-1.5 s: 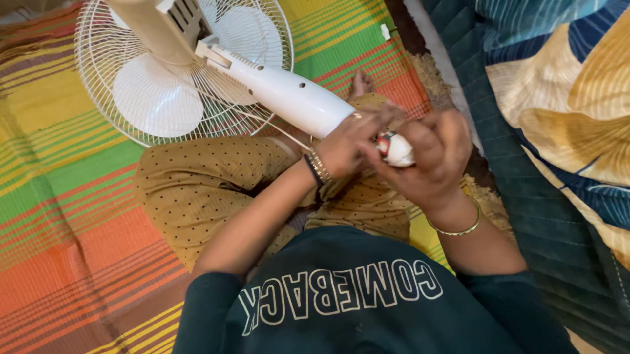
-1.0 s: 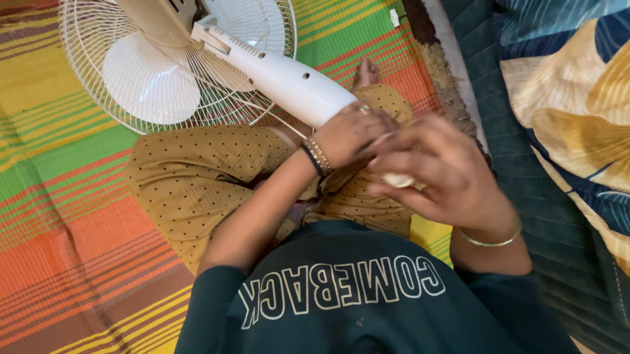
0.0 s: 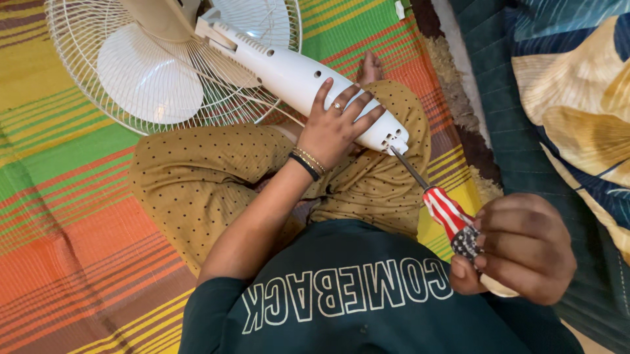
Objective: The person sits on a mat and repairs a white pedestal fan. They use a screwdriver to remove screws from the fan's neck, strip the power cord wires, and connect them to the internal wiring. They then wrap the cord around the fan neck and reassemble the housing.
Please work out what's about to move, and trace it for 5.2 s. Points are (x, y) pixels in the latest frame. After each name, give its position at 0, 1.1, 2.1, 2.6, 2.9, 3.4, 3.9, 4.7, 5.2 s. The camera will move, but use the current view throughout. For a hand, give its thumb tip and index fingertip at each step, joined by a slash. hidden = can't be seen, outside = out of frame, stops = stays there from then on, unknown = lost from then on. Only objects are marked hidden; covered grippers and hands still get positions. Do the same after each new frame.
white pedestal fan: (205, 28) (205, 25) (243, 46) (232, 62) (166, 105) (67, 153) (61, 153) (75, 155) (75, 155)
screwdriver with stars-and-stripes handle: (445, 211) (392, 200) (443, 171) (417, 159) (405, 126) (306, 61) (308, 61) (387, 62) (524, 64)
left hand: (359, 129)/(381, 106) (357, 132)/(380, 105) outside (178, 55)/outside (105, 111)/outside (18, 173)/outside (16, 168)/outside (287, 96)/(272, 106) (246, 74)/(247, 81)
right hand: (459, 250)/(490, 256) (374, 245)/(393, 250) (417, 183)/(437, 144) (397, 172)/(409, 134) (377, 138)/(383, 83) (266, 62)/(251, 29) (273, 37)/(275, 25) outside outside

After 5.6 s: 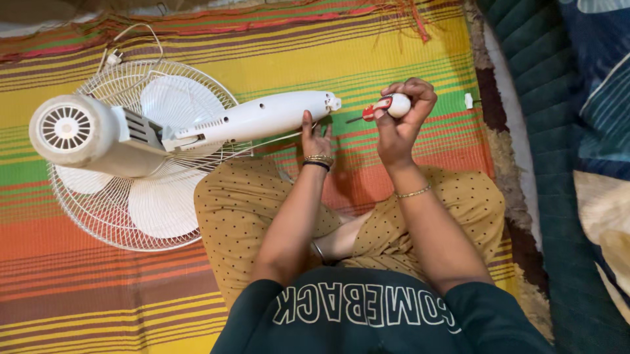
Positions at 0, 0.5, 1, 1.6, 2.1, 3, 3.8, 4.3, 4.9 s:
white pedestal fan: (169, 141) (167, 132) (172, 127) (175, 131) (181, 126) (168, 138) (163, 144) stops
screwdriver with stars-and-stripes handle: (375, 111) (385, 109) (373, 116) (376, 112) (382, 113) (359, 118) (347, 123) stops
left hand: (305, 117)/(306, 113) (301, 118)/(312, 102) (302, 116)/(314, 100) (303, 113)/(310, 104) (311, 107)/(311, 104) (304, 110)/(303, 109) stops
right hand: (379, 110)/(408, 91) (401, 125)/(431, 114) (378, 147)/(401, 138) (379, 131)/(383, 111) (370, 111)/(395, 109) (375, 143)/(371, 118) (372, 139)/(367, 117) (360, 131)/(382, 107) (371, 132)/(385, 120)

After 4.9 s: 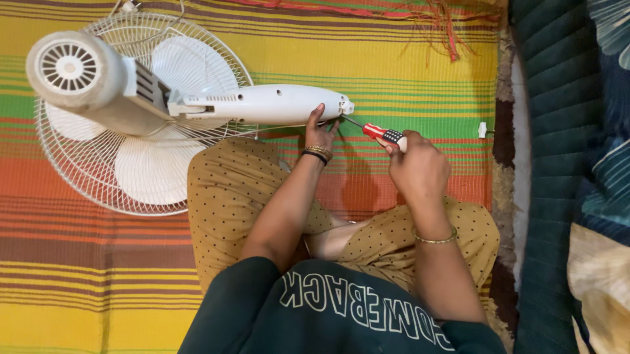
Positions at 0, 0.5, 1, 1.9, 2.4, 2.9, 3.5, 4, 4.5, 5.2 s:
white pedestal fan: (176, 105) (192, 98) (193, 110) stops
screwdriver with stars-and-stripes handle: (374, 131) (377, 132) (464, 101) (397, 121) (407, 136) stops
white power cord with plug: (266, 129) (266, 129) (172, 134) (387, 163) (468, 192) (430, 183) (402, 177) (417, 181) (472, 180) (454, 181)
left hand: (321, 109)/(321, 106) (309, 110)/(299, 110) (145, 118)/(153, 115) (404, 209)/(423, 210) (300, 83)/(318, 69) (278, 83)/(297, 88) (390, 188)/(384, 185) (394, 179)/(393, 148) (388, 160)/(392, 145) (371, 151)/(370, 162)
right hand: (391, 146)/(408, 137) (385, 135)/(401, 124) (504, 109)/(499, 113) (400, 116)/(369, 140) (571, 143)/(536, 147) unknown

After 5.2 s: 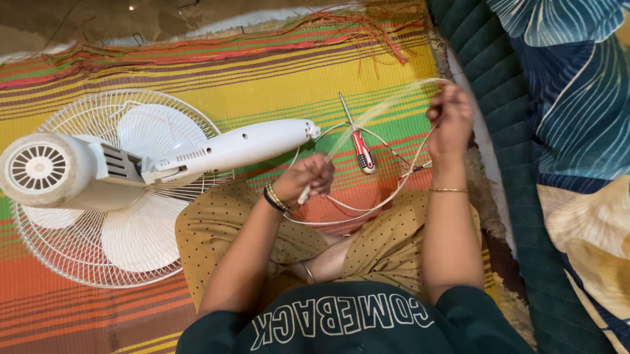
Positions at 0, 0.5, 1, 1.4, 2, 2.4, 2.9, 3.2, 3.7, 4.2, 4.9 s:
white power cord with plug: (399, 167) (313, 187) (318, 178) (320, 167) (300, 152) (286, 159) (320, 155) (327, 165) (265, 139) (268, 134) (295, 169)
left hand: (318, 163)/(320, 172) (236, 119)/(243, 96) (301, 135)/(295, 113) (308, 144)/(334, 148) (249, 123)/(261, 111) (271, 119)/(265, 96) (322, 157)/(331, 145) (317, 175)/(343, 169) (203, 129)/(251, 95) (249, 121)/(264, 94) (264, 146)/(327, 178)
right hand: (445, 91)/(440, 91) (329, 195)/(325, 194) (334, 189)/(325, 186) (340, 138)/(340, 136) (310, 159)/(306, 158) (313, 173)/(306, 164) (340, 151)/(340, 134) (346, 151)/(343, 141) (307, 162)/(302, 156) (320, 176)/(312, 168) (313, 144)/(307, 146)

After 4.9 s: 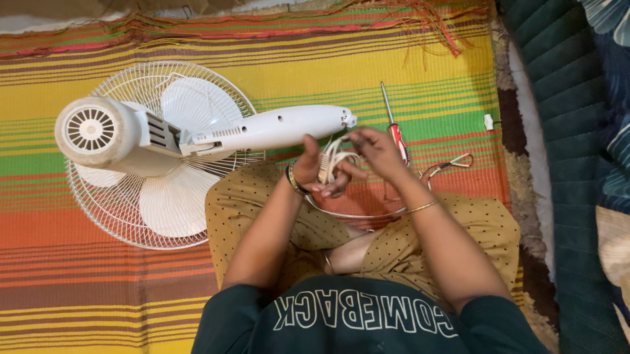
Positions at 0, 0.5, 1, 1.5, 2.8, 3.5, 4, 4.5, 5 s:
white power cord with plug: (332, 162) (313, 136) (345, 163) (337, 156) (317, 141) (323, 138) (334, 157) (337, 173) (322, 159)
left hand: (305, 136)/(365, 176) (291, 108)/(313, 84) (336, 158)/(368, 177) (356, 161)/(350, 183) (296, 115)/(322, 93) (346, 126)/(346, 109) (319, 118)/(336, 112) (313, 151)/(381, 182) (294, 133)/(336, 174)
right hand: (352, 139)/(346, 139) (352, 173)/(351, 166) (354, 146)/(353, 146) (368, 153)/(364, 149) (361, 149)/(354, 164) (395, 169)/(391, 171) (378, 190)/(373, 192) (367, 147)/(365, 146) (365, 140)/(361, 155)

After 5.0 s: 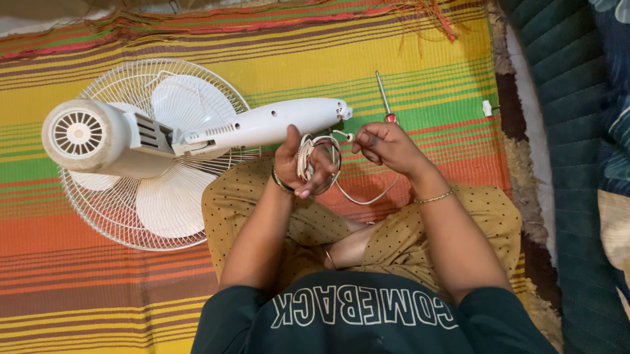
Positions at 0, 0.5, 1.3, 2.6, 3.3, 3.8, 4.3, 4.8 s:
white power cord with plug: (317, 155) (321, 142) (367, 173) (374, 191) (371, 189) (370, 194) (369, 191) (369, 188)
left hand: (287, 130)/(331, 171) (334, 131)/(347, 139) (344, 164)/(350, 173) (352, 154)/(356, 147) (338, 149)/(331, 133) (344, 150)/(335, 129) (346, 154)/(340, 133) (351, 158)/(343, 136)
right hand: (361, 135)/(357, 150) (390, 127)/(390, 122) (454, 93)/(452, 92) (378, 150)/(374, 169) (361, 164)/(362, 156) (363, 167)/(367, 164) (359, 160)/(364, 154) (362, 161)/(368, 156)

